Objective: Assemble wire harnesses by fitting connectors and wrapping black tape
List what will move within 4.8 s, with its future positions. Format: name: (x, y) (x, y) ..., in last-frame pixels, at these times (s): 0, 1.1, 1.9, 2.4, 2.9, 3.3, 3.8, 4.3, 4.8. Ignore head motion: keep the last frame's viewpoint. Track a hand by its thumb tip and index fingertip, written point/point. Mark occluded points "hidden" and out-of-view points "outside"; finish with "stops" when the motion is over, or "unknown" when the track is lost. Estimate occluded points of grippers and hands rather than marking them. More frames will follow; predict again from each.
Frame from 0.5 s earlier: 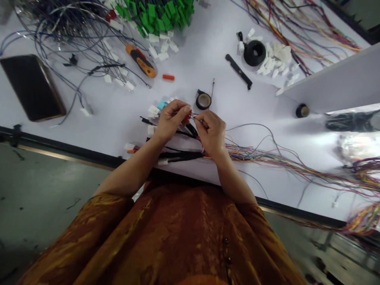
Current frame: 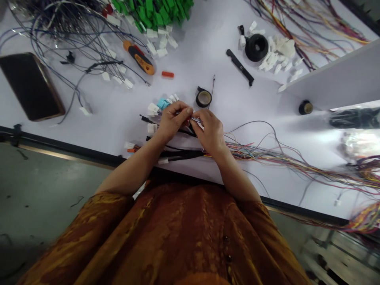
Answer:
multicolored wire harness with connectors: (229, 150) (232, 150) (234, 150) (231, 150) (241, 152) (236, 151) (235, 152) (234, 151) (229, 150)
single thin dark wire: (254, 121) (254, 121) (254, 121) (254, 121) (254, 121) (254, 121) (258, 145) (268, 148) outside
left hand: (194, 108)/(188, 114) (184, 101)/(191, 107) (188, 105)/(194, 104) (194, 111)/(197, 108) (187, 106)/(189, 104) (172, 92)/(174, 97) (162, 91)/(172, 96) (167, 90)/(173, 96) (169, 96)/(177, 98)
right hand: (192, 119)/(192, 123) (200, 116)/(203, 122) (198, 120)/(198, 126) (198, 118)/(198, 125) (208, 121)/(205, 127) (264, 157)/(262, 155) (259, 155)/(254, 159) (271, 151)/(273, 157) outside

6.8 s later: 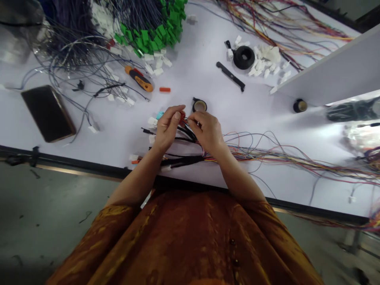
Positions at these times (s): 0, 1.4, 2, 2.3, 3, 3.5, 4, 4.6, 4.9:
multicolored wire harness with connectors: (229, 154) (224, 154) (220, 148) (216, 148) (214, 147) (227, 151) (226, 151) (222, 149) (233, 153)
small black tape roll: (199, 107) (199, 107) (199, 106) (188, 106) (177, 130) (182, 113) (184, 119) (183, 136) (202, 127)
left hand: (180, 113)/(185, 109) (168, 123)/(165, 110) (162, 124)/(150, 124) (161, 124)/(150, 119) (166, 119)/(153, 110) (168, 124)/(149, 112) (168, 127)/(153, 113) (178, 119)/(179, 125) (183, 129)/(181, 128)
right hand: (188, 119)/(188, 126) (180, 130)/(178, 134) (204, 105)/(207, 104) (189, 105)/(189, 101) (165, 135)/(169, 130) (183, 111)/(180, 108) (187, 115)/(186, 113) (185, 152)/(184, 140) (200, 124)/(196, 118)

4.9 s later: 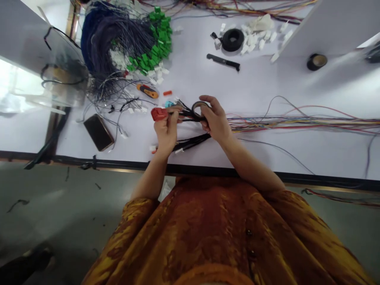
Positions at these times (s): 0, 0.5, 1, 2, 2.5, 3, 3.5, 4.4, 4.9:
multicolored wire harness with connectors: (233, 124) (244, 124) (239, 124) (243, 123) (244, 123) (236, 122) (230, 126) (238, 139) (229, 145)
small black tape roll: (201, 111) (191, 123) (204, 113) (212, 115) (208, 115) (224, 104) (239, 94) stops
left hand: (180, 112)/(182, 115) (178, 111)/(186, 117) (187, 113)/(190, 119) (198, 114)/(200, 116) (205, 113)/(203, 115) (200, 115)/(198, 120) (199, 115)/(196, 123) (200, 124)/(204, 119) (208, 130)/(210, 134)
right hand: (197, 107)/(194, 105) (206, 100)/(206, 105) (202, 102)/(202, 103) (212, 108)/(212, 105) (208, 119)/(202, 111) (195, 133)/(193, 137) (209, 101)/(211, 101) (202, 132)/(203, 138) (196, 115)/(196, 116)

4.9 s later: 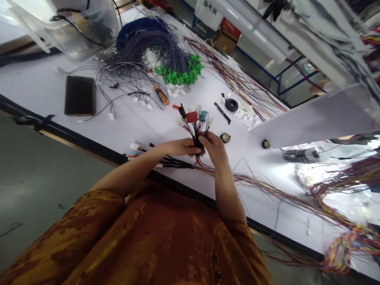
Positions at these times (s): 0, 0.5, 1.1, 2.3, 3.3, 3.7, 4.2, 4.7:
multicolored wire harness with connectors: (213, 170) (212, 169) (222, 170) (215, 161) (210, 156) (211, 159) (212, 157) (211, 155)
small black tape roll: (225, 138) (225, 138) (225, 138) (225, 138) (201, 140) (195, 149) (198, 139) (192, 146)
left hand: (203, 152)/(200, 156) (206, 150)/(201, 153) (199, 141)/(195, 145) (191, 135)/(186, 137) (192, 141)/(189, 139) (194, 139)/(190, 139) (193, 145)/(192, 142) (196, 135)/(191, 136)
right hand: (200, 137)/(197, 137) (200, 131)/(200, 134) (196, 154)/(196, 158) (270, 172)/(269, 178) (198, 133)/(200, 135) (190, 145)/(190, 145) (193, 135)/(193, 137) (184, 157)/(186, 145)

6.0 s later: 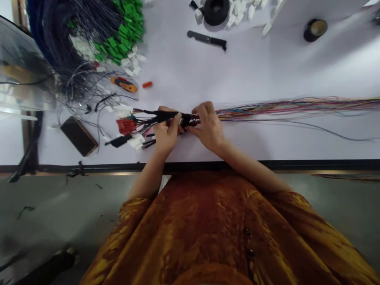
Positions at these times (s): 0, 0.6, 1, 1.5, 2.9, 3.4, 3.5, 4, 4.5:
multicolored wire harness with connectors: (222, 116) (235, 115) (227, 117) (226, 120) (230, 126) (235, 132) (235, 131) (231, 126) (231, 125)
small black tape roll: (184, 123) (187, 108) (200, 123) (191, 126) (192, 120) stops
left hand: (182, 113)/(176, 116) (190, 119)/(187, 118) (187, 110)/(183, 113) (193, 112)/(187, 115) (188, 135)/(189, 137) (191, 124)/(188, 119) (192, 123)/(190, 116) (192, 126)/(188, 121) (190, 122)/(186, 121)
right hand: (188, 125)/(187, 116) (181, 108)/(186, 112) (199, 120)/(197, 113) (191, 129)/(191, 122) (202, 128)/(202, 122) (198, 132)/(199, 124) (199, 131)/(200, 126) (196, 129)/(197, 127) (193, 126)/(195, 123)

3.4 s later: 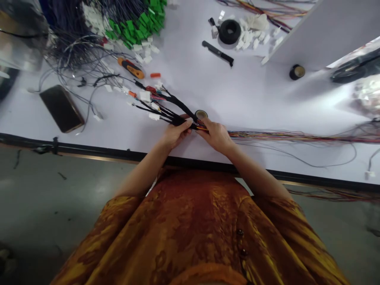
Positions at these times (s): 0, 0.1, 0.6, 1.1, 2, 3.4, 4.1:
multicolored wire harness with connectors: (230, 135) (231, 135) (228, 130) (228, 129) (217, 119) (228, 126) (207, 122)
small black tape roll: (201, 117) (201, 117) (201, 117) (201, 117) (201, 117) (190, 117) (196, 104)
left hand: (193, 120)/(191, 116) (195, 120)/(193, 113) (194, 122)/(191, 118) (194, 118)/(189, 117) (185, 111)/(179, 112) (191, 118)/(185, 117) (189, 115)/(182, 119)
right hand: (198, 130)/(198, 123) (198, 129)/(199, 126) (196, 127)/(196, 125) (194, 123)/(195, 122) unknown

